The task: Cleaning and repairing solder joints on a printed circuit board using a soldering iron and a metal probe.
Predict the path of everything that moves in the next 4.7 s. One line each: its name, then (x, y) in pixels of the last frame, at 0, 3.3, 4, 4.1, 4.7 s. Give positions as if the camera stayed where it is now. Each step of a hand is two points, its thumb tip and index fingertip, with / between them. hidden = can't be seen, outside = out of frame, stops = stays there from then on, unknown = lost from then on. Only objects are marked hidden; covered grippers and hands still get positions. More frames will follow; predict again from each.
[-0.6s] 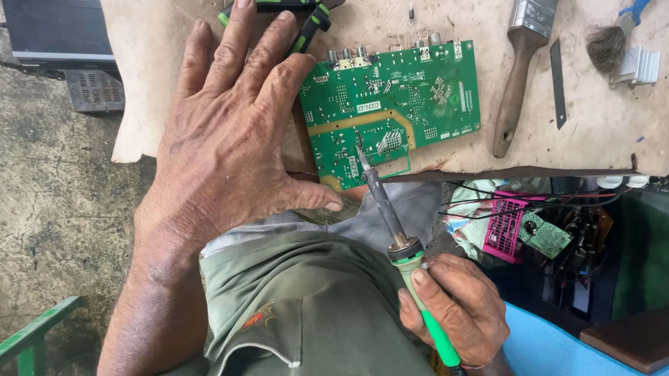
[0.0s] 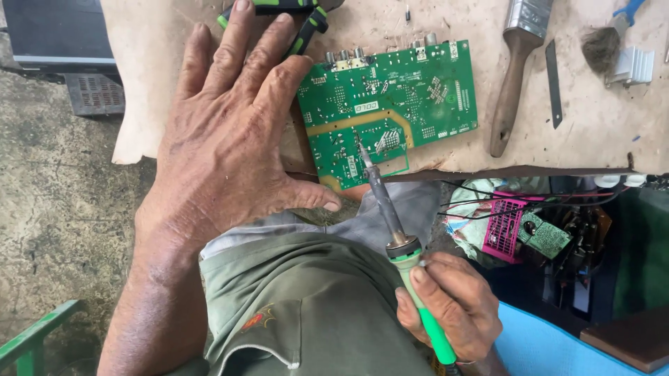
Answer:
left hand: (348, 224)/(306, 53) (283, 183)/(236, 104) (339, 192)/(295, 119) stops
right hand: (401, 290)/(419, 275) (399, 296)/(413, 279) (411, 302)/(430, 276) (410, 300)/(427, 275) (403, 300)/(414, 280)

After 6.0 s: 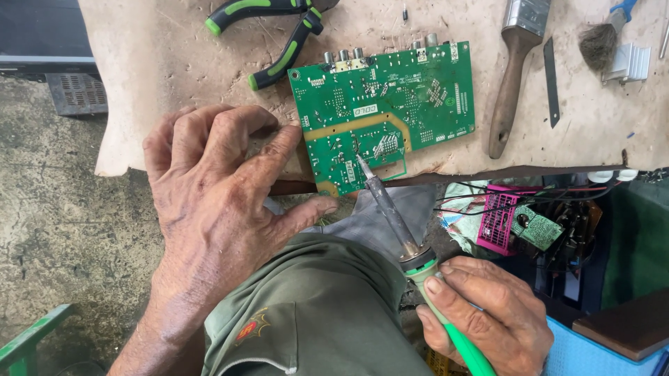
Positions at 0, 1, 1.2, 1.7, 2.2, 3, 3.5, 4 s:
green-handled soldering iron: (419, 263) (420, 261) (421, 260) (422, 259) (419, 259) (427, 252) stops
right hand: (418, 311)/(433, 281) (423, 305)/(427, 284) (425, 302)/(428, 285) (425, 306)/(434, 279) (427, 306)/(430, 283) (431, 301)/(446, 271) stops

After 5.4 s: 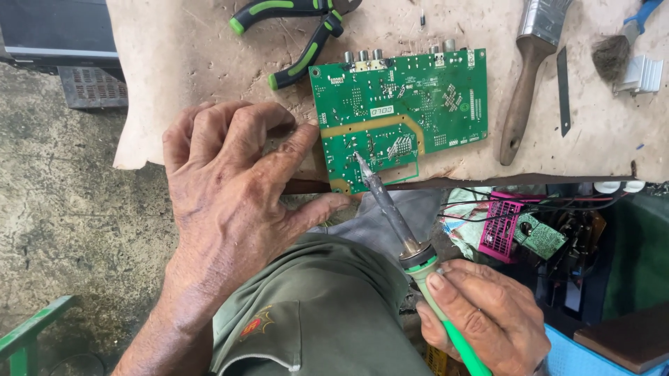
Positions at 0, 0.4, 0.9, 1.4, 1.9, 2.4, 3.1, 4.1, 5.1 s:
green-handled soldering iron: (419, 260) (417, 260) (420, 260) (428, 261) (419, 259) (416, 259) (418, 263) (426, 250) (559, 202)
green printed circuit board: (400, 116) (400, 116) (400, 116) (400, 116) (400, 116) (400, 116) (400, 116) (400, 116) (437, 114)
left hand: (360, 198)/(315, 127) (357, 196)/(316, 129) (362, 200)/(314, 131) (360, 199)/(312, 129) (359, 200)/(312, 131) (359, 198)/(312, 131) (360, 198)/(314, 131) (358, 197)/(313, 129) (375, 196)/(354, 141)
right hand: (418, 307)/(435, 277) (418, 303)/(436, 276) (431, 310)/(448, 270) (440, 315)/(455, 270) (430, 314)/(447, 272) (424, 309)/(443, 272) (421, 306)/(441, 277) (451, 269)/(418, 269) (511, 245)/(545, 234)

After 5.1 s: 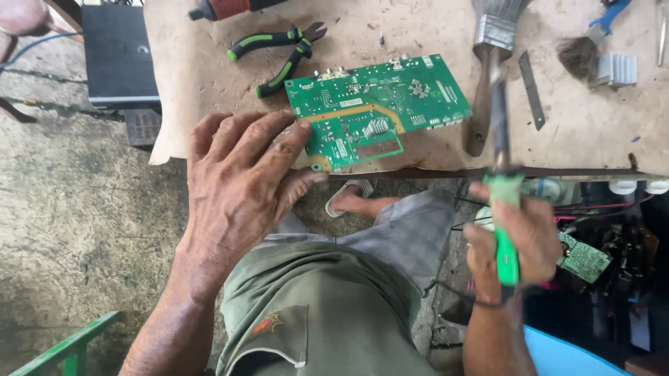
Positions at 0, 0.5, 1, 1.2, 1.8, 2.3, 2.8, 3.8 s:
green-handled soldering iron: (504, 178) (518, 30) (521, 62) (542, 66) (573, 80) (534, 147) (491, 175) (592, 112)
green printed circuit board: (378, 108) (394, 89) (396, 90) (409, 87) (436, 89) (418, 128) (393, 144) (394, 100)
left hand: (326, 170)/(306, 127) (304, 90)/(303, 94) (323, 97)/(314, 60) (262, 89)/(255, 44) (292, 83)/(276, 59) (268, 106)/(251, 94) (288, 85)/(268, 60) (342, 89)/(336, 64)
right hand: (468, 221)/(496, 209) (475, 86)/(504, 68) (480, 108)/(508, 94) (496, 110)/(527, 98) (524, 120)/(556, 114) (500, 166)/(520, 172) (463, 200)/(482, 200) (553, 145)/(580, 132)

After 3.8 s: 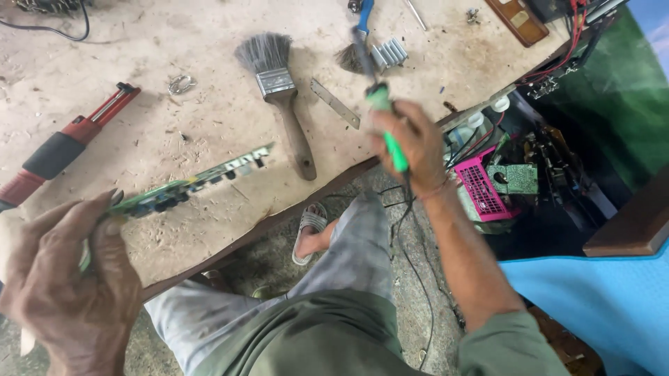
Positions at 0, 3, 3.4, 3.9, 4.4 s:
green-handled soldering iron: (378, 94) (384, 74) stops
green printed circuit board: (188, 186) (144, 194) (136, 200) (109, 217) (110, 220)
black-handled screwdriver: hidden (230, 104) (156, 202) (162, 201) (209, 173)
left hand: (113, 215)/(103, 195) (103, 219)/(66, 181) (98, 220)/(64, 185) (46, 228)/(66, 190) (49, 252)/(79, 203)
right hand: (370, 132)/(373, 116) (297, 98)/(243, 18) (181, 189)/(172, 172) (250, 199)/(239, 191) (318, 179)/(297, 173)

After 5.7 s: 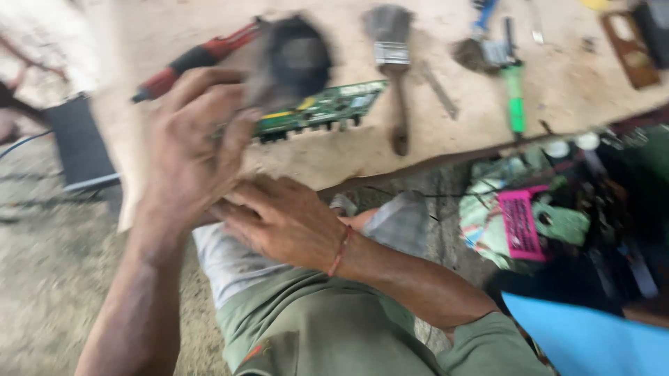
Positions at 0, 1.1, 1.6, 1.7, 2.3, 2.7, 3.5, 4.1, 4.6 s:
green printed circuit board: (314, 111) (305, 108) (300, 113) (302, 111) (301, 104) (286, 101) (320, 88) (292, 83) (307, 102)
black and green cutting pliers: hidden (227, 205) (242, 192) (253, 188) (362, 229) (413, 228) (365, 61) (445, 56) (482, 159)
black-handled screwdriver: (287, 61) (299, 43) (320, 57) (314, 47) (372, 84) (320, 57) (278, 72) (345, 78) (317, 64)
left hand: (256, 106)/(249, 105) (266, 110)/(271, 97) (270, 118)/(274, 97) (272, 120)/(274, 96) (287, 110)/(290, 92) (262, 101)/(270, 80) (268, 100)/(266, 92) (277, 98)/(272, 87) (282, 97)/(276, 88)
right hand: (224, 225)/(205, 200) (214, 207)/(246, 163) (249, 192)/(254, 155) (264, 198)/(263, 154) (402, 235)/(351, 202) (466, 225)/(393, 198) (377, 82)/(365, 27) (450, 81)/(434, 24) (468, 190)/(484, 91)

